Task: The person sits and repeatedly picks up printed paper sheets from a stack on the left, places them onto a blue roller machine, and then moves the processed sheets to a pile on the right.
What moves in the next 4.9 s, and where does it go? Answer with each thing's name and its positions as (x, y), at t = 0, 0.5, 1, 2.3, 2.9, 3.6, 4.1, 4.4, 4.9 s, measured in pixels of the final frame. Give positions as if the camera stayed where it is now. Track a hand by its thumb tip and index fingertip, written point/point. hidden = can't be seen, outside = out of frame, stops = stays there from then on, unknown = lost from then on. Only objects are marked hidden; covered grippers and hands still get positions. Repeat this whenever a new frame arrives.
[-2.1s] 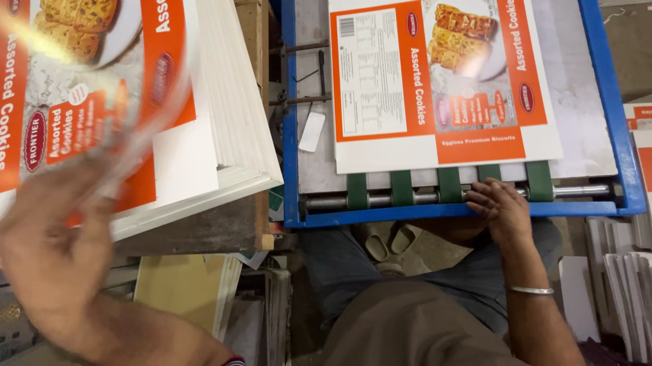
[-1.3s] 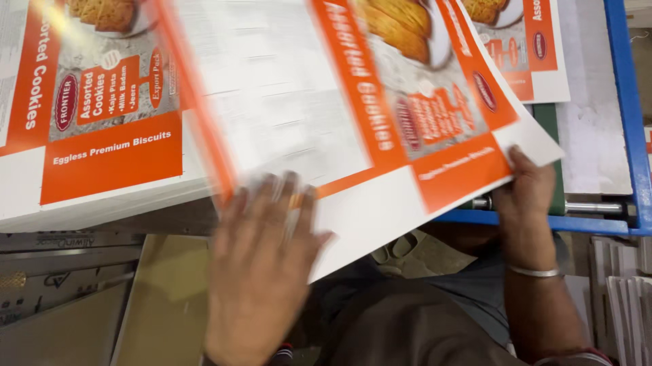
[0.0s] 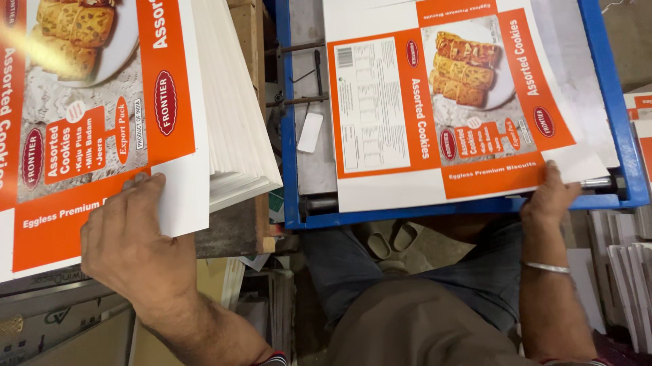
printed cookie box sheet: (453, 102) (429, 55) (429, 55) (429, 55) hidden hidden hidden hidden hidden
printed cookie box sheet: (61, 112) (57, 117) (140, 167) (455, 123) (464, 59) stops
printed cookie box sheet: hidden hidden outside (63, 101) (59, 97) (200, 118) (414, 77) (464, 101) (455, 118)
printed cookie box sheet: hidden hidden hidden hidden hidden outside (43, 98) (47, 98) (55, 97)
left hand: (177, 192)/(157, 186) (141, 222)/(132, 187) (376, 232)/(358, 182) (164, 209)/(145, 192) (162, 214)/(141, 195) (382, 237)/(361, 187) (187, 198)/(157, 162) (175, 192)/(159, 169) (161, 202)/(154, 184)
right hand: (549, 163)/(558, 153) (494, 179)/(484, 173) (403, 186)/(382, 154) (572, 202)/(591, 184) (509, 174)/(500, 172) (399, 189)/(385, 157) (534, 144)/(549, 130) (567, 178)/(583, 163) (559, 192)/(573, 177)

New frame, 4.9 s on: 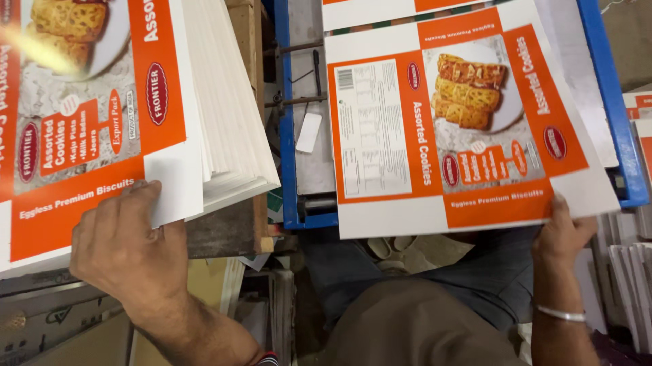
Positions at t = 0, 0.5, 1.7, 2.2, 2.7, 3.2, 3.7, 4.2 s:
printed cookie box sheet: (453, 122) (446, 81) outside outside outside hidden hidden hidden
printed cookie box sheet: (56, 107) (42, 98) (398, 84) (457, 132) (463, 102) (417, 60) stops
printed cookie box sheet: hidden hidden (31, 103) (52, 98) (62, 98) (33, 110) (74, 137) (364, 84)
left hand: (161, 209)/(154, 191) (174, 208)/(158, 185) (214, 196)/(176, 164) (181, 190)/(168, 173) (181, 193)/(163, 188) (177, 212)/(161, 186) (259, 202)/(238, 161) (274, 223)/(230, 189)
right hand: (557, 195)/(572, 181) (514, 163)/(509, 161) (522, 146)/(535, 131) (569, 212)/(588, 195) (555, 169)/(571, 157) (498, 171)/(490, 168) (444, 182)/(420, 160) (492, 132)/(497, 110)

